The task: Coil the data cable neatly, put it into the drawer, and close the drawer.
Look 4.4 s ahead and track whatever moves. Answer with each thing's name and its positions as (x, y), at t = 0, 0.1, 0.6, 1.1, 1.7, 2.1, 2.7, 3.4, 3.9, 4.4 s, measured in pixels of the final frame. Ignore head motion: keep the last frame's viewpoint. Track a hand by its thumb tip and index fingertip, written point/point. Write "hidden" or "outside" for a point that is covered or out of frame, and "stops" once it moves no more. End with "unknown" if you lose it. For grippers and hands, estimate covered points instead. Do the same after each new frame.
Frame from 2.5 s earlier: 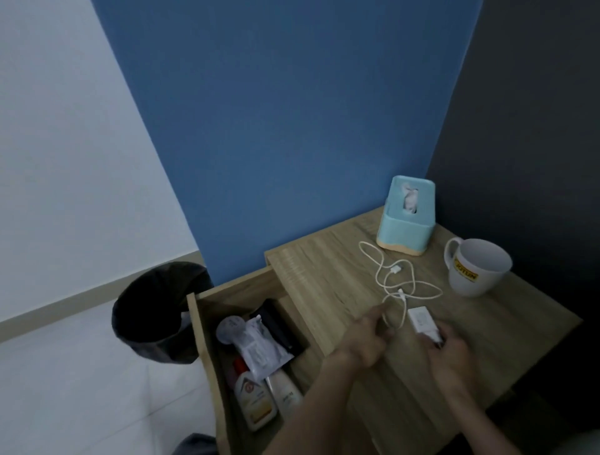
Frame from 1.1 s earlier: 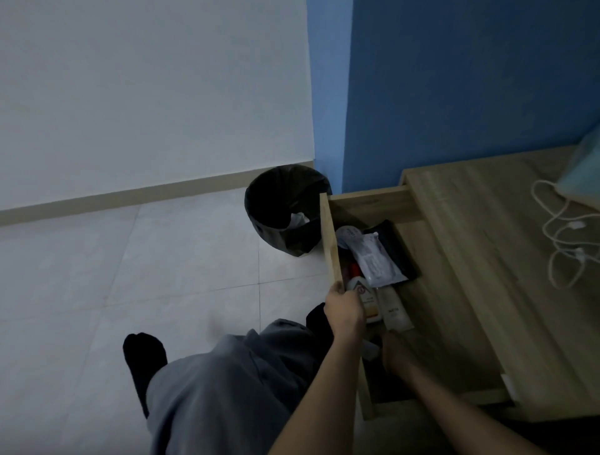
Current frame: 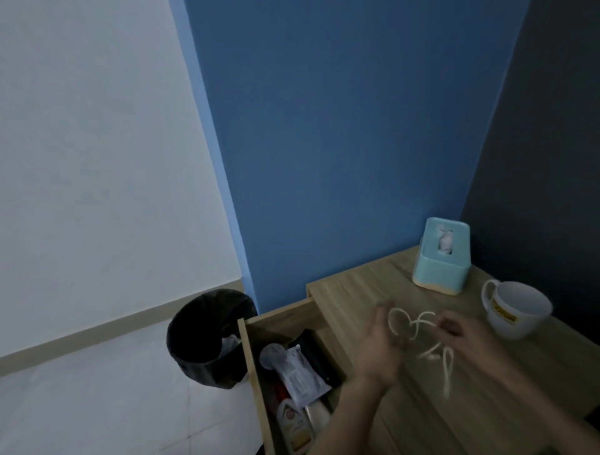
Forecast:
white USB data cable: (424, 336) (453, 339) (465, 105) hidden hidden hidden hidden hidden hidden hidden
left hand: (415, 325)/(395, 300) (431, 303)/(404, 270) (432, 12)/(466, 61) unknown
right hand: (431, 336)/(434, 340) (439, 315)/(443, 322) outside/(475, 13) unknown

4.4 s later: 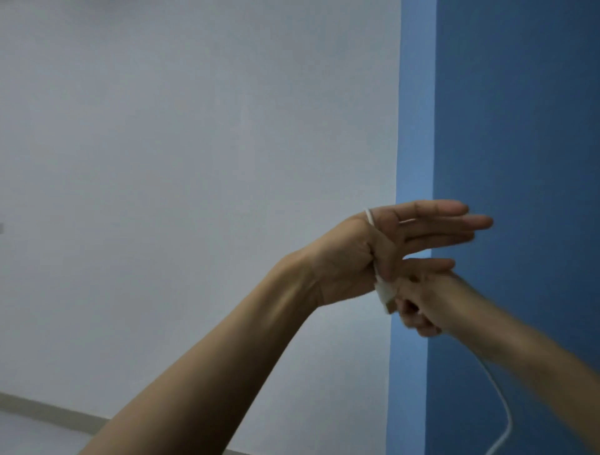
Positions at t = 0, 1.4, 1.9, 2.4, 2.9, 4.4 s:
white USB data cable: (378, 258) (413, 281) (353, 262) (386, 294) (398, 290) (372, 254)
left hand: (384, 287)/(471, 229) (444, 326)/(522, 311) (376, 280)/(423, 239) (428, 316)/(465, 318) (411, 329)/(482, 314) (412, 271)/(449, 230)
right hand: (378, 281)/(383, 306) (421, 224)/(432, 241) (367, 332)/(359, 359) (400, 245)/(405, 252) (403, 231)/(388, 239) (375, 278)/(388, 315)

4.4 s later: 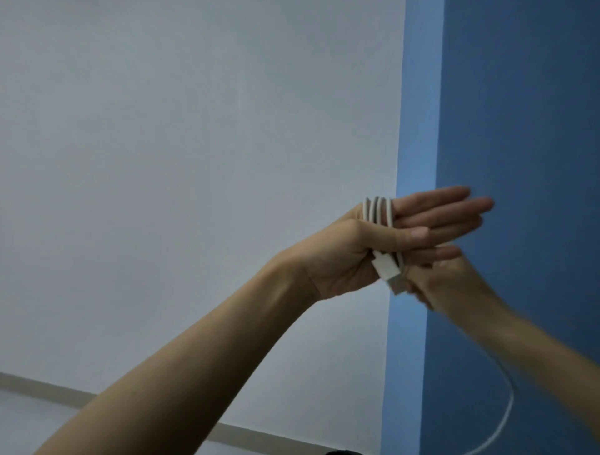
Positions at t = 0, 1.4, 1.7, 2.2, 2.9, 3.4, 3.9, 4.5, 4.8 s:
white USB data cable: (380, 230) (355, 241) (367, 285) (370, 273) (382, 279) (369, 270) (375, 277) (390, 251) (395, 253)
left hand: (423, 247)/(461, 204) (386, 263)/(420, 222) (406, 276)/(417, 318) (432, 263)/(450, 287) (458, 290)/(464, 317) (380, 191)/(368, 303) (385, 199)/(371, 270) (367, 196)/(387, 243) (398, 241)/(408, 253)
right hand: (382, 255)/(395, 292) (363, 315)/(359, 334) (401, 297)/(406, 316) (399, 234)/(396, 251) (436, 256)/(400, 272) (402, 247)/(387, 284) (390, 249)/(377, 288) (405, 205)/(409, 257) (406, 214)/(414, 257)

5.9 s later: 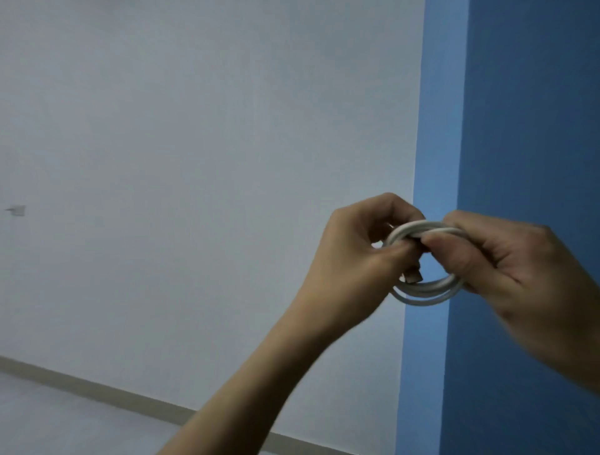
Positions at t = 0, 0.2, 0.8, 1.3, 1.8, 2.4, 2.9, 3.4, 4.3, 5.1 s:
white USB data cable: (427, 263) (429, 261) (441, 279) (419, 262) (441, 257) (444, 262) (379, 252) (407, 260) (434, 254) (466, 262)
left hand: (414, 251)/(425, 242) (418, 245)/(433, 253) (452, 238)/(441, 255) (418, 221)/(429, 236) (433, 218)/(442, 225) (429, 223)/(441, 232) (375, 227)/(384, 239) (408, 232)/(403, 232) (430, 224)/(438, 232) (461, 234)/(465, 243)
right hand: (431, 239)/(430, 275) (447, 225)/(426, 272) (441, 246)/(456, 281) (496, 258)/(481, 277) (457, 275)/(490, 264) (417, 261)/(413, 256) (527, 300)/(477, 322) (556, 345)/(497, 346) (573, 304)/(507, 307) (438, 266)/(461, 246)

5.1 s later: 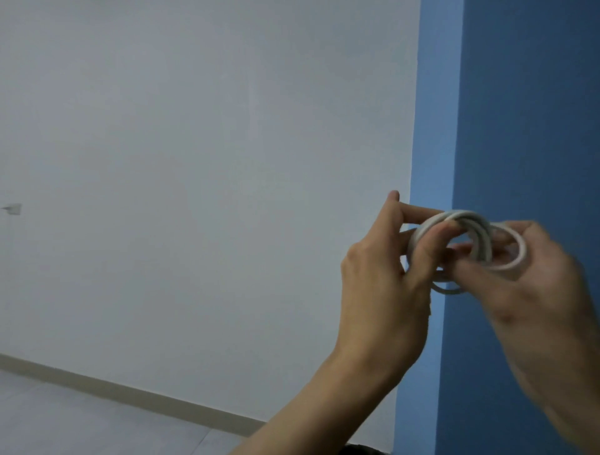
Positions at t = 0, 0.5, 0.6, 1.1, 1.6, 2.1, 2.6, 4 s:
white USB data cable: (454, 250) (448, 258) (428, 253) (424, 245) (447, 273) (481, 272) (481, 276) (490, 402)
left hand: (448, 222)/(453, 231) (434, 225)/(441, 237) (424, 222)/(432, 231) (417, 212)/(428, 217) (441, 241)/(450, 241) (487, 311)/(501, 281) (495, 347)/(525, 317) (468, 370)/(497, 377)
right hand: (426, 254)/(449, 234) (450, 267)/(413, 240) (470, 295)/(416, 251) (443, 323)/(418, 304) (511, 295)/(429, 255) (531, 248)/(479, 253) (487, 248)/(491, 281) (510, 428)/(471, 409)

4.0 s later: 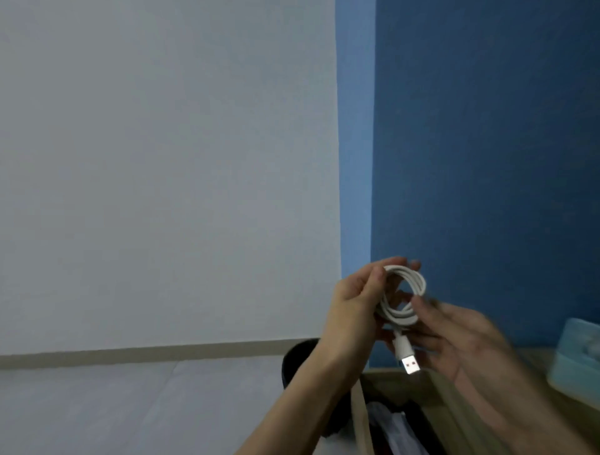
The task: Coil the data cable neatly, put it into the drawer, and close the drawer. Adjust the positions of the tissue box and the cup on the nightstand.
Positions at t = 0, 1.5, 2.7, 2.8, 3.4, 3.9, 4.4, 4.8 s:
white USB data cable: (401, 296) outside hidden hidden hidden hidden hidden hidden
wooden nightstand drawer: (408, 417) outside outside outside hidden hidden hidden hidden
light blue tissue box: (577, 362) (577, 362) (577, 362) (577, 362) (577, 362) outside outside outside
left hand: (382, 269)/(411, 268) (370, 429)/(386, 431) (475, 440)/(483, 450) (478, 441)/(481, 450) outside/(518, 426) (562, 370)/(584, 346) outside outside
right hand: (416, 325)/(383, 307) outside outside outside outside outside outside outside

